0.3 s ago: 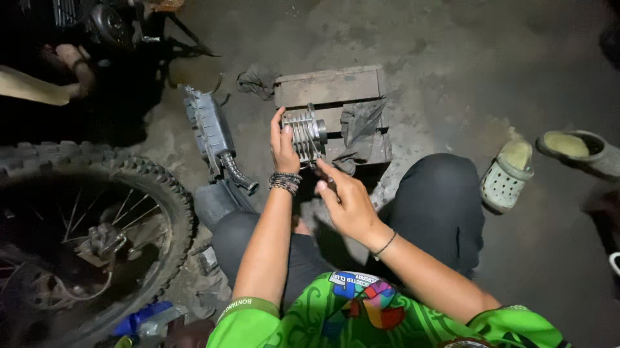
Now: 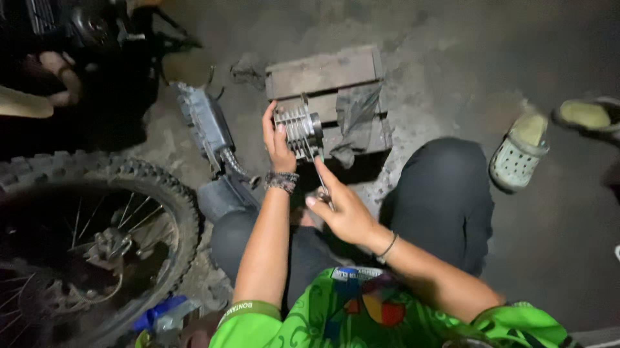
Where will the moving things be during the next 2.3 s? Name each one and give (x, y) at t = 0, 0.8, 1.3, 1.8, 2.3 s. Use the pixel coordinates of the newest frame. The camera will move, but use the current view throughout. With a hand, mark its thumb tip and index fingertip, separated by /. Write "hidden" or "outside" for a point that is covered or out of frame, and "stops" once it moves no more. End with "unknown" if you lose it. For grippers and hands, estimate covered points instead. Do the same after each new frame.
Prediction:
thin metal hand tool: (321, 177) (318, 176) (321, 180) (318, 170) (312, 167)
right hand: (313, 203)/(318, 159) (318, 202)/(317, 167) (323, 207)/(321, 173) (318, 199)/(316, 165) (313, 200)/(311, 161)

